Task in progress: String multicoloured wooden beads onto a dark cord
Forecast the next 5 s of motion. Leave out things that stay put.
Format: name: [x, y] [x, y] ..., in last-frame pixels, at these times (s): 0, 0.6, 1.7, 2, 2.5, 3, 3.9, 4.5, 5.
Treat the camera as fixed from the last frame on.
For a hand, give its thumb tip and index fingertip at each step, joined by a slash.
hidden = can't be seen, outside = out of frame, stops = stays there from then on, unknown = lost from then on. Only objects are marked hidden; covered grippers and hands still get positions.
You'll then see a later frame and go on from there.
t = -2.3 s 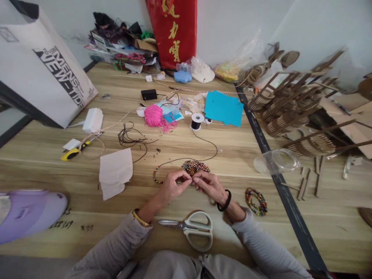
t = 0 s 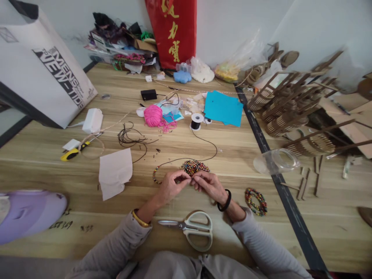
right hand: [195, 178]/[192, 183] [193, 180]/[193, 182] [194, 180]/[193, 182] [195, 180]/[194, 182] [196, 180]/[196, 181] [195, 181]/[195, 183] [196, 182]/[195, 185] [211, 178]/[210, 181] [206, 179]/[204, 181]

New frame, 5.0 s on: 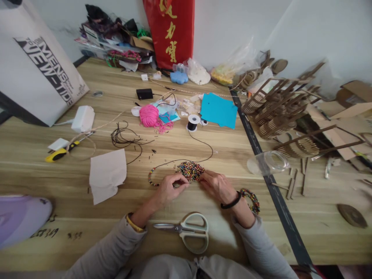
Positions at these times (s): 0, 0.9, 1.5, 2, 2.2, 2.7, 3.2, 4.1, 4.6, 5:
right hand: [203, 181]/[200, 182] [196, 187]/[196, 190] [204, 179]/[202, 181] [202, 181]/[199, 182] [201, 181]/[199, 182] [197, 183]/[197, 184] [192, 184]/[192, 183] [192, 186]/[191, 185] [193, 184]/[193, 186] [195, 181]/[190, 183]

